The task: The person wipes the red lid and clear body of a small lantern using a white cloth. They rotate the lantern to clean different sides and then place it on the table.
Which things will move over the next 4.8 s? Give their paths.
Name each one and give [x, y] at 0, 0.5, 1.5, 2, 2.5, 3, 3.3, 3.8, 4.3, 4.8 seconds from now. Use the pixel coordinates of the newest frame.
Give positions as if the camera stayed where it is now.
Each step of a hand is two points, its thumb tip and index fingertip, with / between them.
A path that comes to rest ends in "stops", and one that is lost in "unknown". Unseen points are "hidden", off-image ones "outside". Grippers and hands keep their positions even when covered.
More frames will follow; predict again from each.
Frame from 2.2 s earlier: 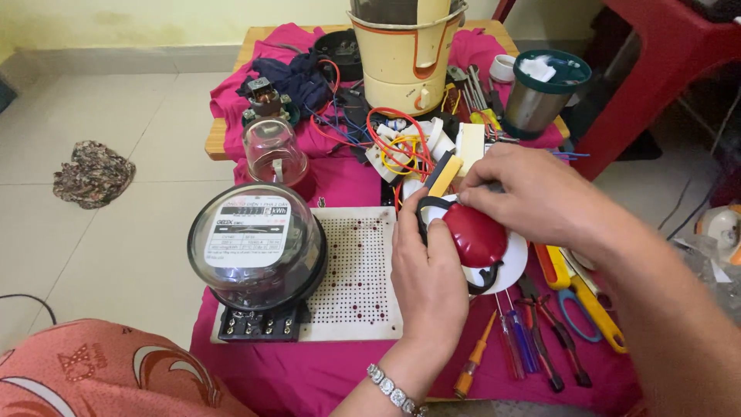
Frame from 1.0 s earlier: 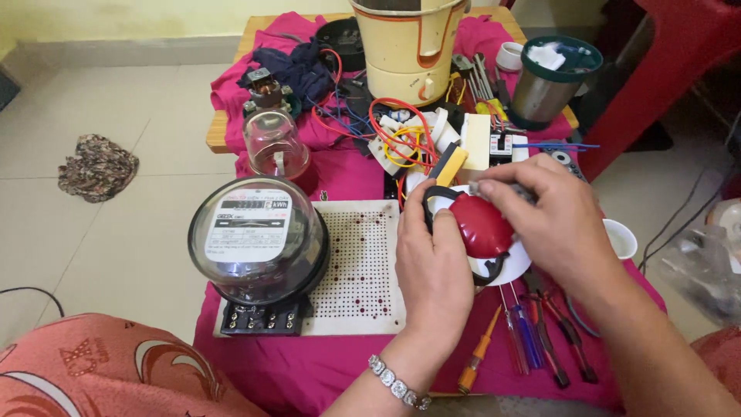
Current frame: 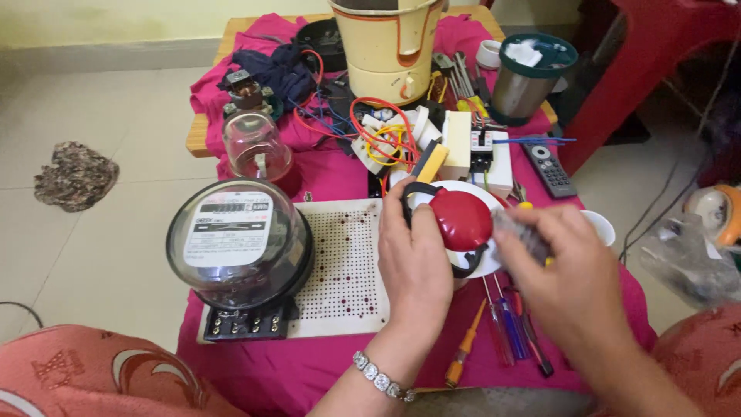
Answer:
white cloth: [515, 232] [518, 211] [513, 205] [529, 229] [503, 246] [529, 190] [524, 252] [530, 211] [527, 195] [523, 235]
left hand: [420, 212]/[416, 183] [424, 214]/[416, 183] [459, 279]/[419, 179] [503, 192]/[446, 173] [465, 168]/[451, 164] [464, 172]/[457, 164] [457, 175]/[451, 167] [461, 177]/[457, 168] [461, 182]/[447, 171] [430, 187]/[433, 182]
right hand: [500, 242]/[509, 217] [516, 219]/[507, 200] [512, 209]/[519, 193] [530, 240]/[528, 220] [498, 272]/[495, 250] [526, 198]/[527, 185] [507, 264]/[511, 248] [529, 214]/[530, 213] [529, 202]/[520, 189] [525, 221]/[510, 218]

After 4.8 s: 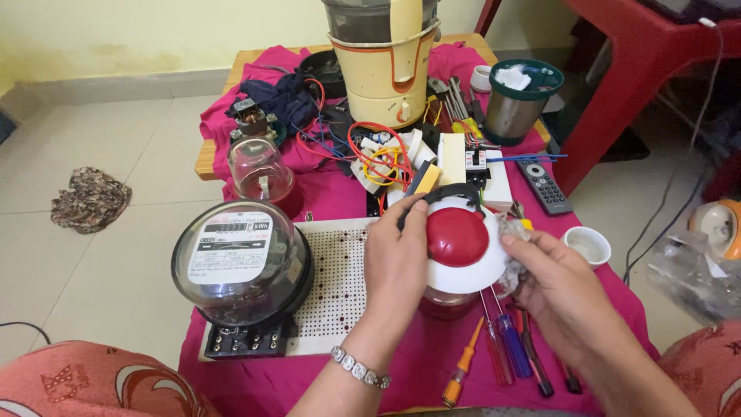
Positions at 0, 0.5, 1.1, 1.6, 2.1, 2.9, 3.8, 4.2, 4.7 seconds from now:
white cloth: [512, 253] [478, 288] [472, 282] [422, 309] [463, 295] [395, 298] [465, 278] [414, 307] [436, 283]
left hand: [420, 207]/[425, 202] [380, 240]/[382, 221] [376, 282]/[388, 264] [336, 270]/[353, 280] [320, 271]/[339, 283] [327, 282]/[346, 291] [342, 270]/[353, 281] [339, 267]/[353, 270] [341, 295]/[370, 279]
right hand: [512, 239]/[499, 236] [477, 265]/[456, 258] [467, 254]/[453, 245] [408, 292]/[415, 283] [456, 277]/[461, 261] [398, 296]/[386, 279] [472, 282]/[469, 268] [409, 303]/[405, 277] [442, 292]/[438, 271]

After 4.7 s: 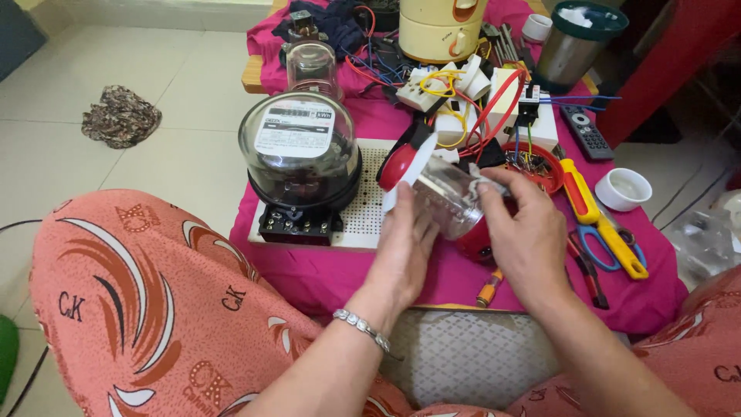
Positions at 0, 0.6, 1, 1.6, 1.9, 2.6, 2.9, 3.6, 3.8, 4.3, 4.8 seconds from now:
white cloth: [480, 185] [474, 204] [444, 184] [470, 183] [470, 185] [466, 170] [464, 162] [471, 182] [472, 187] [471, 187] [462, 164]
left hand: [400, 169]/[411, 185] [400, 170]/[418, 173] [383, 171]/[422, 181] [400, 173]/[424, 186] [395, 176]/[437, 188] [397, 175]/[434, 185] [389, 174]/[428, 183] [392, 182]/[426, 189] [392, 185]/[432, 201] [388, 192]/[451, 211] [404, 156]/[428, 184]
right hand: [485, 192]/[483, 175] [480, 203]/[480, 188] [449, 187]/[452, 177] [464, 182]/[467, 169] [473, 180]/[471, 178] [473, 188]/[468, 191] [465, 167]/[461, 164] [465, 195]/[463, 201] [467, 192]/[467, 193] [473, 189]/[469, 193] [461, 173]/[459, 149]

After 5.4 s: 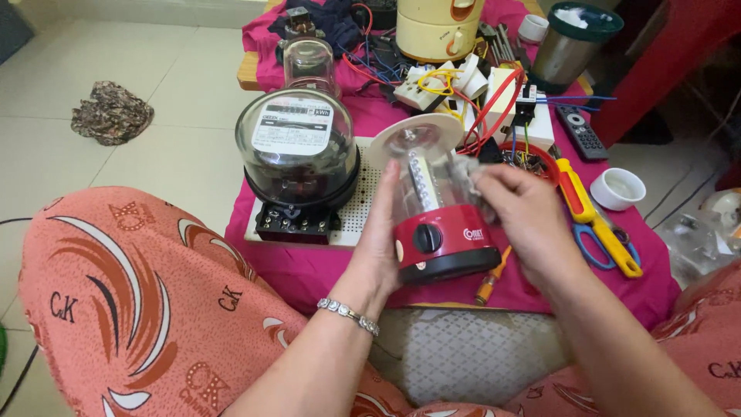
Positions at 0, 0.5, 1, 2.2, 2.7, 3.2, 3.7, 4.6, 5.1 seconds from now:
white cloth: [465, 176] [475, 171] [461, 151] [431, 207] [425, 212] [453, 177] [459, 165] [469, 143] [478, 147]
left hand: [394, 153]/[412, 167] [419, 171]/[430, 182] [416, 159]/[425, 179] [410, 175]/[407, 175] [418, 161]/[389, 174] [393, 151]/[403, 168] [388, 167]/[421, 187] [409, 175]/[427, 184] [392, 168]/[446, 198]
right hand: [478, 178]/[469, 172] [475, 171]/[474, 171] [467, 151]/[471, 143] [451, 224]/[441, 203] [434, 225]/[427, 209] [460, 190]/[455, 169] [465, 179]/[461, 174] [470, 148]/[469, 136] [458, 192]/[456, 193]

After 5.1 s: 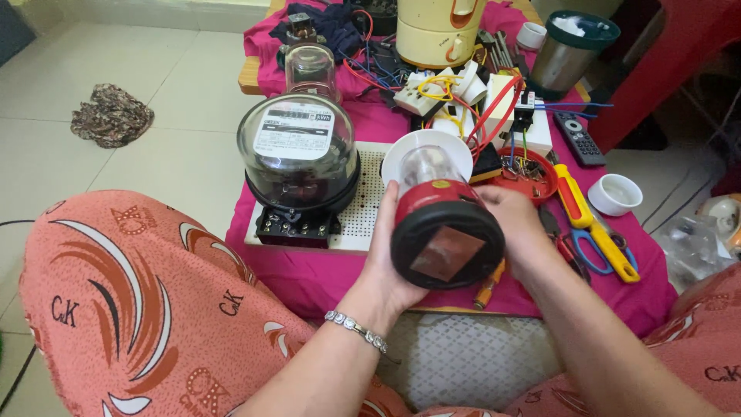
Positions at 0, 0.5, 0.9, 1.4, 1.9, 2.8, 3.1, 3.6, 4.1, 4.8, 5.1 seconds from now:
white cloth: [479, 151] [488, 154] [482, 163] [500, 160] [522, 157] [527, 155] [528, 154] [506, 177] [507, 186] [455, 194] [460, 184]
left hand: [394, 171]/[447, 201] [413, 175]/[464, 209] [422, 173]/[467, 212] [389, 177]/[440, 203] [434, 170]/[423, 175] [401, 172]/[467, 204] [461, 205]/[455, 187] [419, 166]/[460, 205] [392, 161]/[443, 189] [401, 173]/[421, 164] [413, 180]/[414, 168]
right hand: [459, 196]/[457, 196] [464, 158]/[473, 128] [473, 166]/[477, 155] [469, 185]/[468, 182] [505, 157]/[513, 129] [485, 183]/[481, 180] [512, 156]/[513, 142] [487, 176]/[505, 161] [513, 169]/[517, 157] [477, 220]/[456, 189] [477, 202]/[463, 173]

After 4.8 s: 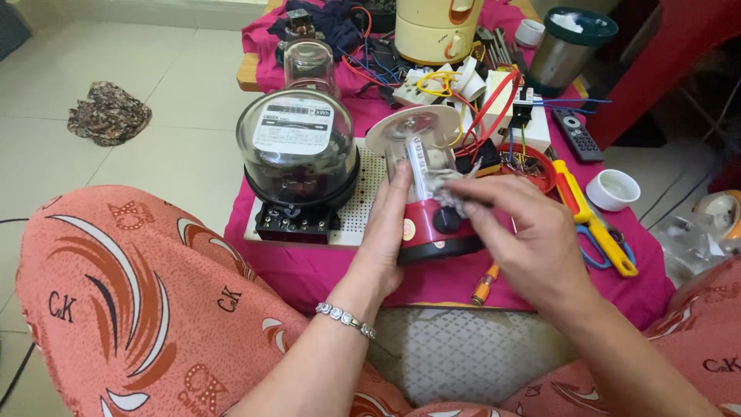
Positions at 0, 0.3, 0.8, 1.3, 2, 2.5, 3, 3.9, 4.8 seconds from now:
white cloth: [452, 191] [457, 181] [472, 173] [484, 171] [470, 211] [468, 193] [463, 165] [482, 169] [480, 192]
left hand: [399, 170]/[418, 161] [410, 177]/[412, 165] [409, 183]/[417, 174] [413, 168]/[423, 173] [413, 170]/[402, 169] [394, 180]/[425, 179] [402, 159]/[430, 182] [421, 147]/[430, 168] [413, 143]/[431, 157]
right hand: [474, 217]/[453, 186] [474, 199]/[460, 170] [482, 181]/[478, 166] [490, 169]/[486, 153] [479, 230]/[477, 210] [472, 208]/[472, 194] [465, 182]/[465, 166] [486, 175]/[478, 171] [478, 186]/[459, 191]

